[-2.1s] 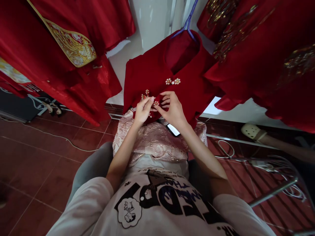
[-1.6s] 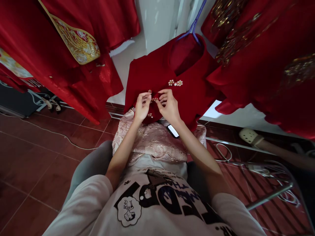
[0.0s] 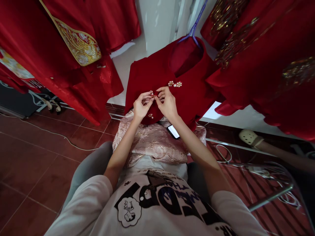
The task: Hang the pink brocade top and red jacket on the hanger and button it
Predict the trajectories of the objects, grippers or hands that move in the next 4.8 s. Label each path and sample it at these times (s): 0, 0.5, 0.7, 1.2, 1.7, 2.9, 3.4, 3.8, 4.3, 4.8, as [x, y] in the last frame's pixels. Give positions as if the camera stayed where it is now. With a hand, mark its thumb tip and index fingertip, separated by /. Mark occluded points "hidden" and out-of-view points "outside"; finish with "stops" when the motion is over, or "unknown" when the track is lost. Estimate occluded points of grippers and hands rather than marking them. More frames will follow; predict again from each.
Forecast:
left hand: [153, 99]/[151, 93] [152, 98]/[152, 97] [152, 99]/[153, 97] [149, 102]/[149, 100] [153, 117]/[153, 114] [153, 120]/[154, 117] [154, 119]/[151, 115] [154, 119]/[154, 117] stops
right hand: [156, 97]/[156, 91] [156, 97]/[156, 91] [156, 97]/[155, 91] [158, 102]/[158, 99] [164, 120]/[166, 117] [157, 117]/[157, 117] [159, 113]/[159, 113] [160, 113]/[161, 113] [159, 118]/[158, 116] [158, 118]/[157, 117]

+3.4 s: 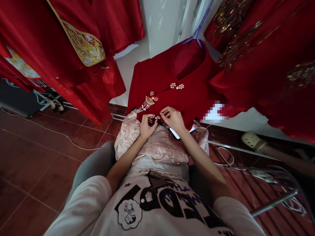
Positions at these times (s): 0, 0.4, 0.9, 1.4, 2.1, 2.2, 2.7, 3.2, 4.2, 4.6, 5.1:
red jacket with pearl buttons: [171, 85] [172, 85] [171, 85] [172, 85] [173, 84] [174, 84] [174, 85] [177, 85] [179, 83] [182, 85] [183, 69]
left hand: [156, 120]/[154, 116] [156, 120]/[156, 117] [158, 121]/[157, 119] [158, 119]/[156, 119] [156, 95]/[159, 98] [156, 95]/[160, 97] [160, 96]/[161, 98] [181, 87]/[179, 85] [172, 68]/[173, 64] [178, 77]/[179, 72] [147, 67]/[140, 53]
right hand: [161, 114]/[161, 114] [162, 114]/[163, 114] [161, 119]/[160, 117] [160, 119]/[160, 117] [170, 122]/[170, 119] [171, 124]/[171, 120] [174, 125]/[173, 122] [199, 118]/[200, 113] [213, 109]/[218, 104] [182, 84]/[183, 73] [185, 81]/[200, 70]

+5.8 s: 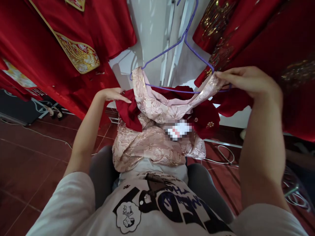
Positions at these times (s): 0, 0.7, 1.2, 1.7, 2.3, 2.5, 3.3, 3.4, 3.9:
red jacket with pearl buttons: [170, 96] [177, 98] stops
left hand: [132, 96]/[130, 96] [137, 76]/[138, 77] [149, 102]/[149, 104] [172, 104]/[171, 104] [164, 105]/[163, 107] [165, 105]/[165, 107] [151, 84]/[153, 80] [137, 79]/[137, 73] [138, 64]/[139, 61]
right hand: [215, 75]/[213, 79] [221, 74]/[211, 73] [216, 97]/[211, 96] [222, 97]/[220, 94] [225, 93]/[223, 89] [217, 80]/[215, 75] [210, 68]/[210, 69] stops

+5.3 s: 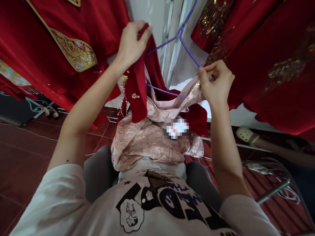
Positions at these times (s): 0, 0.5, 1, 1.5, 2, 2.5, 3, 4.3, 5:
red jacket with pearl buttons: [148, 75] [153, 81] [160, 79] [168, 77] [171, 78] [174, 79] [171, 76] [167, 82] [167, 82]
pink brocade top: [157, 131] [155, 143] stops
purple wire hanger: [179, 51] [178, 43] stops
left hand: [149, 28]/[138, 39] [152, 67]/[149, 73] [150, 65]/[150, 67] [150, 66]/[151, 69] [154, 73]/[153, 70] [153, 69]/[152, 73] [155, 71]/[152, 75] [167, 92]/[168, 91] [169, 94]/[170, 93]

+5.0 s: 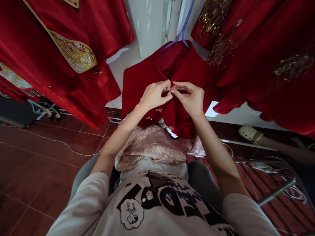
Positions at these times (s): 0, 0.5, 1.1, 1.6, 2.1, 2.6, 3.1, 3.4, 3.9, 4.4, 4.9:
red jacket with pearl buttons: [167, 82] [165, 81] [165, 84] stops
left hand: [170, 94]/[171, 93] [170, 96]/[173, 95] [166, 107]/[170, 99] [165, 106]/[174, 105] [158, 105]/[158, 109] [157, 107]/[157, 104] [151, 106]/[145, 99] [149, 105]/[146, 99] [149, 103]/[148, 100] [147, 104]/[148, 102] [156, 119]/[154, 111]
right hand: [171, 91]/[172, 83] [170, 92]/[173, 83] [175, 106]/[174, 90] [181, 110]/[178, 102] [164, 113]/[166, 107] [163, 110]/[170, 108] [156, 103]/[160, 102] [151, 102]/[153, 100] [152, 101]/[153, 101] [152, 102]/[152, 101] [159, 119]/[158, 115]

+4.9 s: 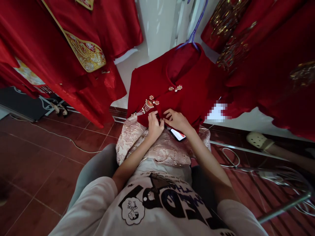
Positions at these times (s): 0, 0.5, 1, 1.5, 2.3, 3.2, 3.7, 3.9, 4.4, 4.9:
left hand: [161, 120]/[159, 113] [155, 121]/[154, 120] [157, 120]/[156, 118] stops
right hand: [164, 121]/[163, 117] [162, 122]/[164, 120] [162, 121]/[163, 119] [161, 121]/[162, 119] [162, 120]/[159, 120] [162, 119]/[160, 119] [162, 119]/[159, 119] [162, 120]/[159, 120] [162, 118]/[160, 119] [167, 115]/[166, 114]

